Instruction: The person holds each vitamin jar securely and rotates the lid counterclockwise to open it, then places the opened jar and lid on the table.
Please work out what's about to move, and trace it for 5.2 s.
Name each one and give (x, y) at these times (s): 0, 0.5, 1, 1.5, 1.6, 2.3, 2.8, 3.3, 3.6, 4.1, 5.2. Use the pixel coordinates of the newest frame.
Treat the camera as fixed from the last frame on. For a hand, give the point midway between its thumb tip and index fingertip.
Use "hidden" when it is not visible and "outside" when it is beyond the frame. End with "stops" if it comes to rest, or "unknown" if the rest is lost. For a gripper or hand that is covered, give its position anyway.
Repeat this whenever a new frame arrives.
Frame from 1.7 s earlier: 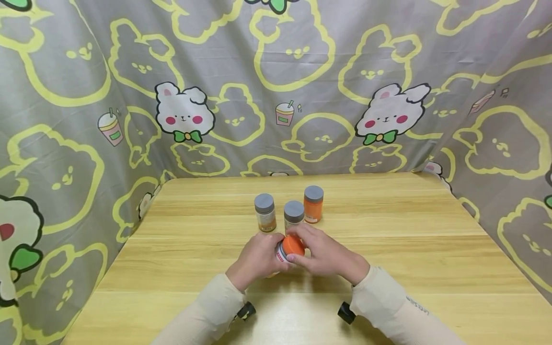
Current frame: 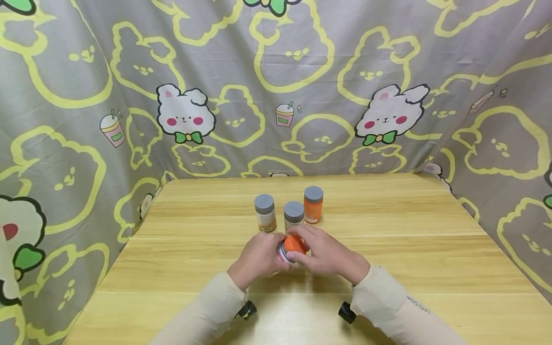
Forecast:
vitamin jar with white and orange label: (282, 254) (282, 254) (282, 254) (283, 254) (282, 254) (283, 255) (284, 254) (284, 255) (283, 255) (280, 253) (263, 249)
orange jar lid: (295, 245) (295, 245) (295, 245) (296, 245) (296, 246) (296, 247) (295, 247) (297, 247) (299, 246) (309, 245) (340, 236)
left hand: (288, 259) (288, 260) (288, 260) (288, 260) (288, 259) (287, 260) (288, 261) (288, 262) (285, 262) (280, 260) (266, 246)
right hand: (287, 247) (288, 246) (288, 247) (288, 247) (288, 248) (289, 247) (288, 247) (290, 246) (291, 246) (302, 243) (335, 235)

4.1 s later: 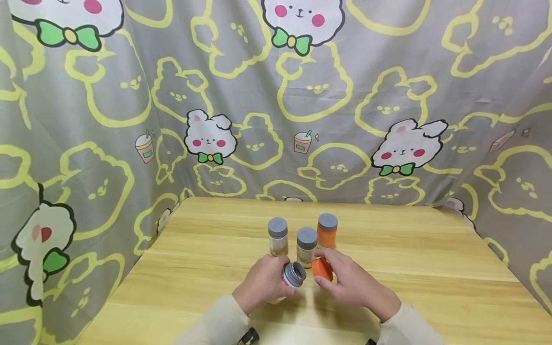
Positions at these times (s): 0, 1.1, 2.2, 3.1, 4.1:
vitamin jar with white and orange label: (292, 276) (277, 271) (268, 266) stops
orange jar lid: (323, 269) (355, 263) (387, 266) (396, 270) (396, 270)
left hand: (292, 284) (278, 268) (267, 263) stops
right hand: (316, 267) (349, 261) (381, 265) (390, 270) (391, 271)

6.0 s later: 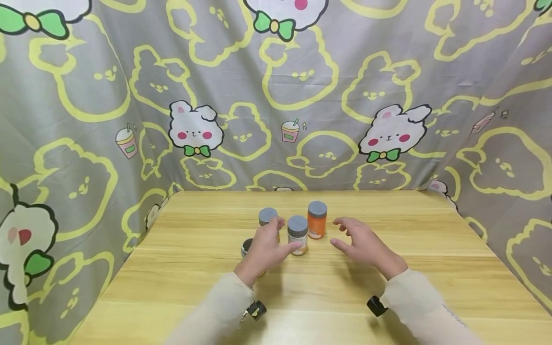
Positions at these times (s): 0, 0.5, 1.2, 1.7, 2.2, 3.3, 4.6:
white-labeled vitamin jar with gray lid: (298, 234) (297, 232) (297, 233) (299, 234) (304, 239) (309, 254) (309, 259)
left hand: (293, 233) (297, 232) (298, 237) (300, 237) (305, 243) (311, 260) (310, 266)
right hand: (334, 234) (314, 231) (301, 229) (303, 230) (304, 234) (308, 248) (309, 253)

